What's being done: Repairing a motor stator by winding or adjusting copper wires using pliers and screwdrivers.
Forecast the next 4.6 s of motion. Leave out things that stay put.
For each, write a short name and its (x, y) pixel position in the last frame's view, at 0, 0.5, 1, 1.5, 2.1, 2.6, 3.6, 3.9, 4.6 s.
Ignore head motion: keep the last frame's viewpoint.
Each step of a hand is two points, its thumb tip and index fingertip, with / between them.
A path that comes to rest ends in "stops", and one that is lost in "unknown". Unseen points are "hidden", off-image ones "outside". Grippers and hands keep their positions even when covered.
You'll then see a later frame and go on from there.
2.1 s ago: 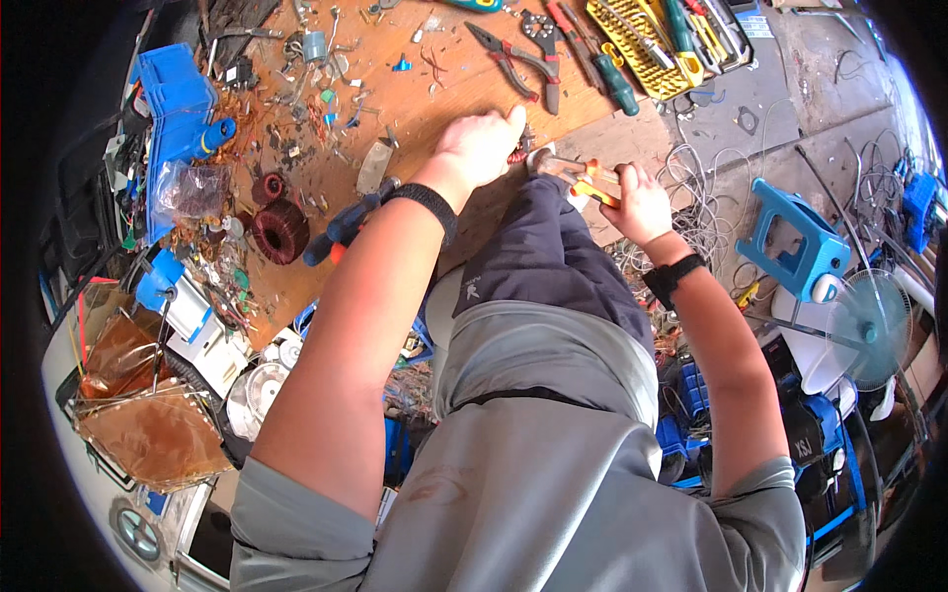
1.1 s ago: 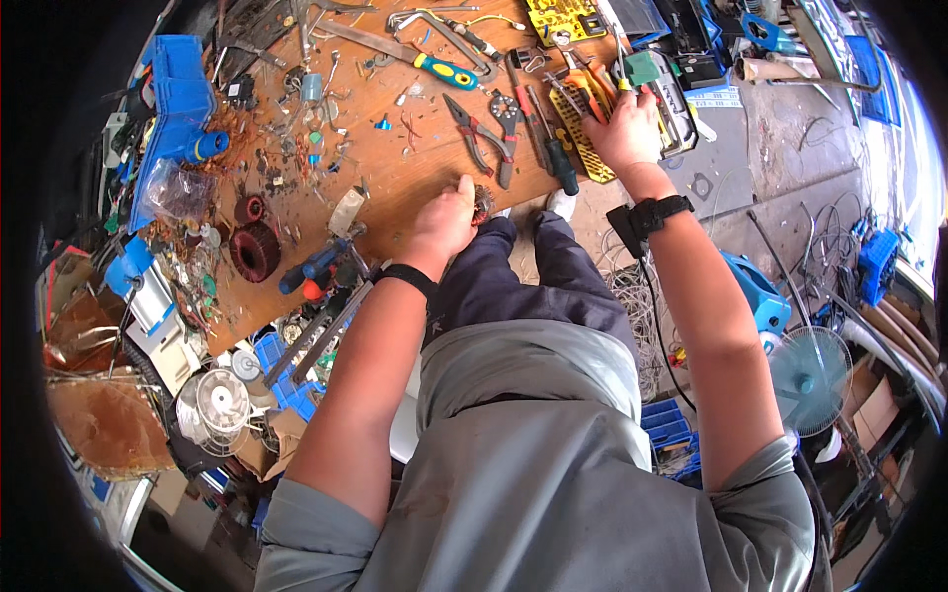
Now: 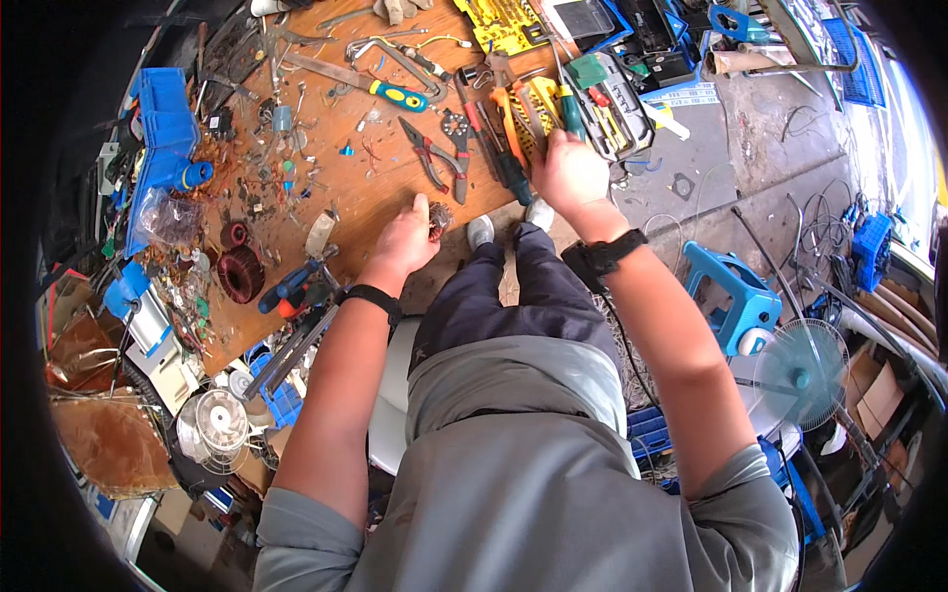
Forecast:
green and yellow screwdriver: (567, 98) (568, 96) (520, 249) (492, 261) (487, 248) (489, 246) (488, 237) (487, 237) (488, 224)
right hand: (541, 152)/(557, 149) (557, 120)/(583, 111) (533, 269)/(538, 251) (499, 275)/(506, 265) (502, 265)/(508, 256) (507, 263)/(510, 251) (508, 249)/(516, 241) (507, 247)/(509, 234) (511, 234)/(516, 225)

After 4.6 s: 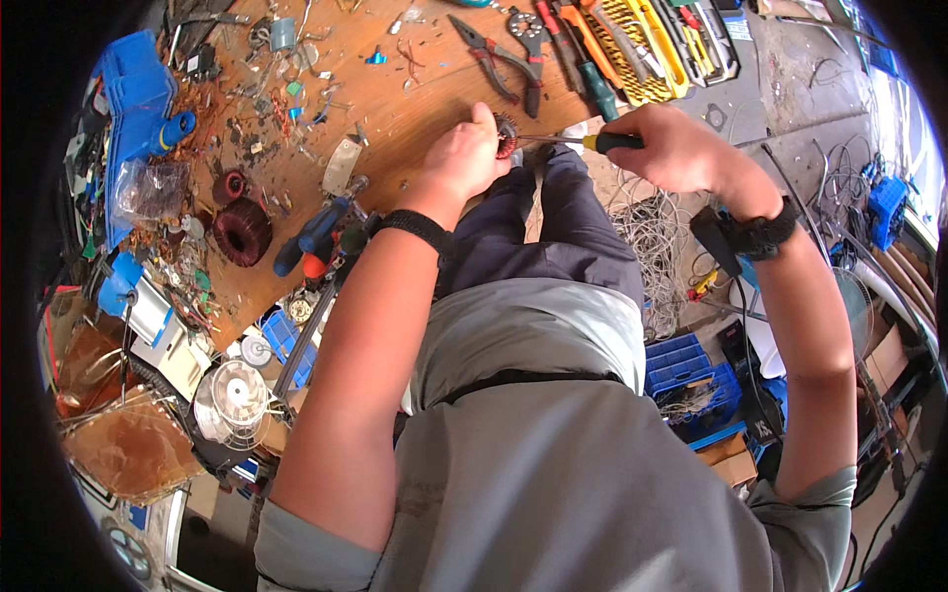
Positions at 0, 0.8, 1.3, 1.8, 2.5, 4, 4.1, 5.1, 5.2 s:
green and yellow screwdriver: (595, 142) (569, 149) (549, 179) (556, 159) (542, 189) (583, 178) (584, 180) (540, 171) (544, 167)
right hand: (617, 156)/(615, 146) (577, 166)/(594, 163) (560, 228)/(560, 219) (562, 208)/(578, 208) (533, 219)/(542, 221) (592, 207)/(590, 184) (597, 209)/(592, 186) (545, 203)/(554, 189) (552, 192)/(554, 181)

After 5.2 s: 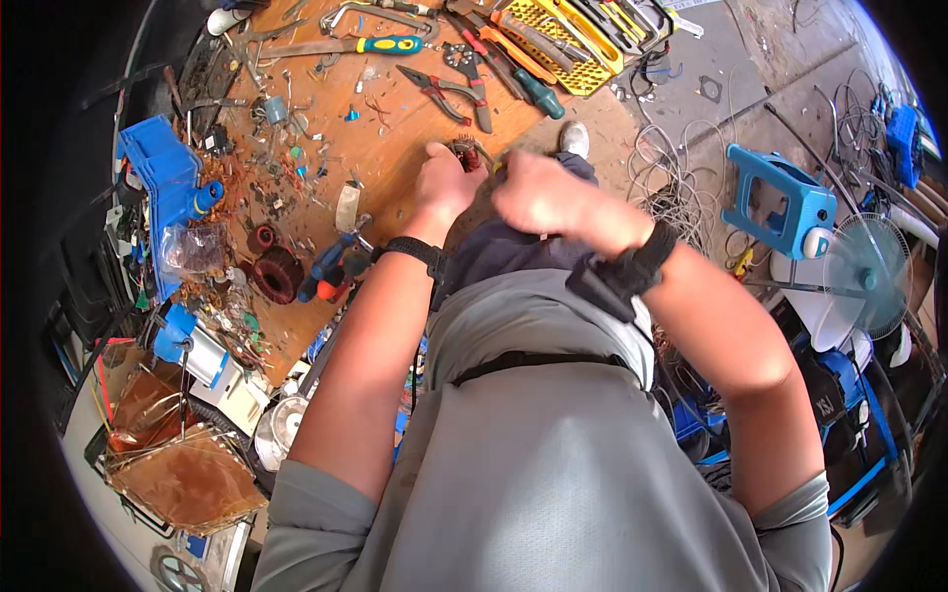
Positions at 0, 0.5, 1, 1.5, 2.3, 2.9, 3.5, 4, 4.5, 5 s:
green and yellow screwdriver: (496, 173) (496, 167) (495, 162) (529, 142) (528, 167) (525, 164) (506, 171) (518, 159) (526, 176) (508, 165)
left hand: (484, 167)/(441, 158) (490, 160)/(445, 160) (488, 163)/(444, 157) (488, 164)/(445, 157) (426, 149)/(434, 146) (430, 158)/(437, 152) (427, 156)/(432, 153) (433, 153)/(434, 150) stops
right hand: (504, 193)/(513, 184) (487, 208)/(504, 193) (507, 192)/(513, 177) (536, 168)/(545, 142) (542, 188)/(535, 161) (539, 188)/(536, 173) (520, 197)/(525, 176) (534, 180)/(528, 160) (541, 200)/(539, 167) (518, 197)/(528, 189)

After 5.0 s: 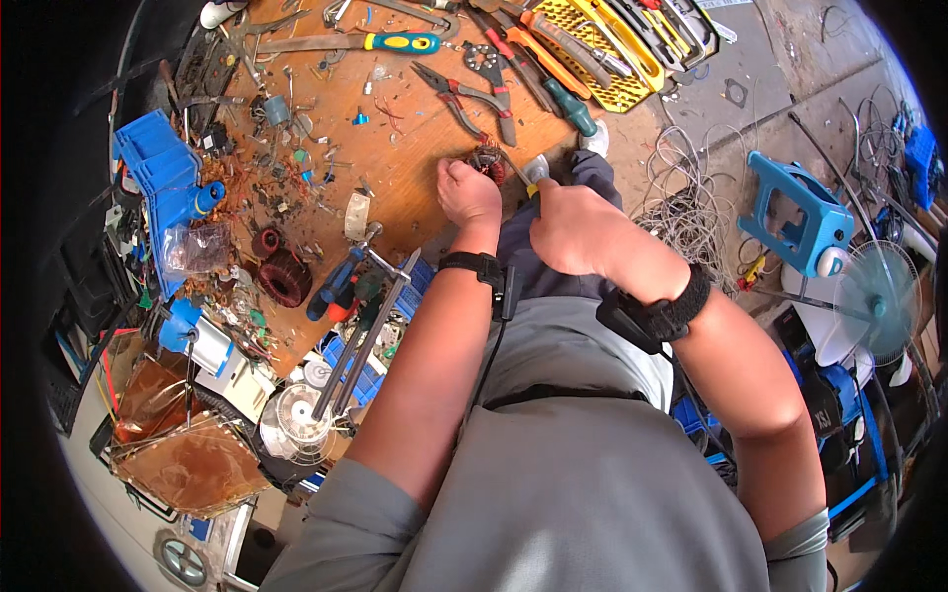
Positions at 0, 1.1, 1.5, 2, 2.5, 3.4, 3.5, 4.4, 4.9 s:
small copper-wound stator: (486, 164) (474, 168) (481, 167) (488, 165) (488, 162) (497, 162) (500, 160) (504, 163) (508, 164)
green and yellow screwdriver: (532, 189) (535, 202) (555, 196) (565, 222) (553, 188) (523, 180) (527, 198) (554, 131) (512, 149)
left hand: (451, 161)/(458, 158) (439, 159)/(448, 157) (448, 160)/(457, 160) (453, 159)/(460, 161) (452, 155)/(458, 156) (467, 158)/(471, 159) (467, 156)/(470, 158) (501, 183)/(486, 148) (493, 170)/(484, 153)
right hand: (542, 227)/(552, 215) (543, 234)/(544, 204) (572, 233)/(562, 217) (574, 254)/(584, 224) (560, 210)/(563, 198) (527, 213)/(541, 211) (533, 236)/(548, 217) (571, 129)/(565, 115) (533, 145)/(537, 135)

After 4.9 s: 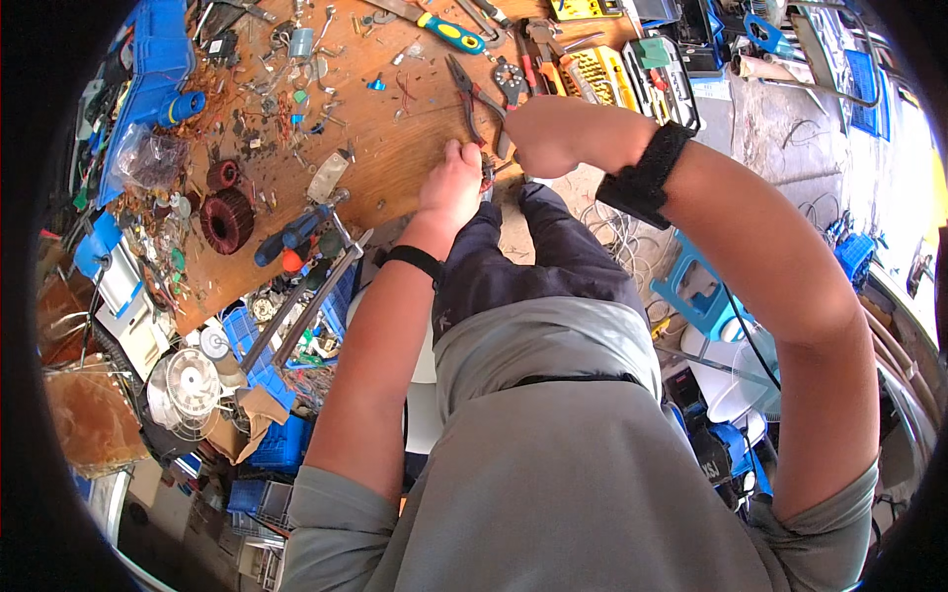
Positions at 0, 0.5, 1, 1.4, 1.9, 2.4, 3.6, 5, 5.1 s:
small copper-wound stator: (486, 173) (489, 171) (488, 173) (489, 171) (490, 171) (491, 171) hidden (438, 154) (435, 155)
green and yellow screwdriver: (512, 158) (517, 145) (529, 136) (525, 140) hidden hidden hidden (621, 80) (621, 80)
left hand: (471, 174)/(469, 157) (476, 171)/(473, 155) (475, 168)/(471, 156) (473, 169)/(471, 154) (472, 175)/(472, 161) (480, 177)/(473, 154) (469, 169)/(471, 149) (473, 166)/(434, 142) (464, 166)/(431, 143)
right hand: (533, 161)/(535, 154) (533, 143)/(529, 132) (544, 138)/(537, 124) (537, 143)/(535, 130) (511, 217)/(508, 212) (524, 172)/(517, 163) (499, 190)/(496, 177) (573, 104)/(589, 83) (567, 104)/(584, 87)

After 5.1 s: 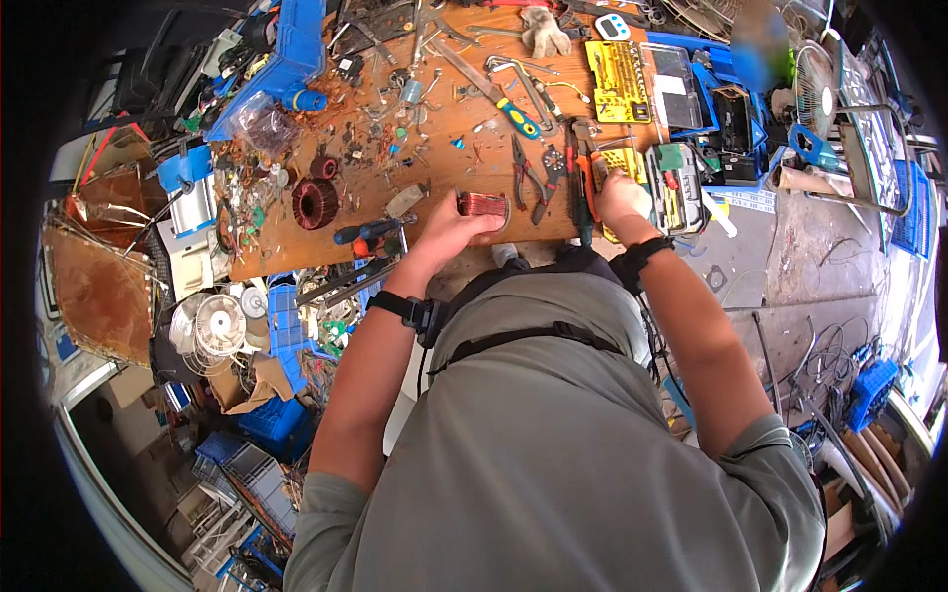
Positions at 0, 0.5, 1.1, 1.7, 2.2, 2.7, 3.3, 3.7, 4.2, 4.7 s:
small copper-wound stator: (483, 206) (482, 207) (509, 215) (476, 208) (482, 212) (475, 215) (475, 215) (438, 217) (490, 213) (496, 213)
orange-handled cutting pliers: (592, 166) (598, 192) (568, 281) (570, 301) (548, 287) (528, 274) (524, 276) (544, 274) (553, 286) (545, 270)
left hand: (499, 218)/(484, 197) (499, 222)/(486, 206) (505, 224)/(511, 197) (467, 221)/(466, 189) (478, 231)/(472, 193) (498, 269)/(496, 253) (511, 295)/(514, 292) (465, 245)/(442, 213) (484, 243)/(470, 195) (490, 197)/(486, 185)
right hand: (598, 192)/(616, 180) (620, 232)/(582, 191) (568, 315)/(560, 305) (551, 336)/(544, 326) (537, 324)/(540, 319) (517, 312)/(516, 304) (543, 329)/(534, 310) (562, 334)/(559, 316) (562, 342)/(556, 325) (554, 317)/(536, 295)

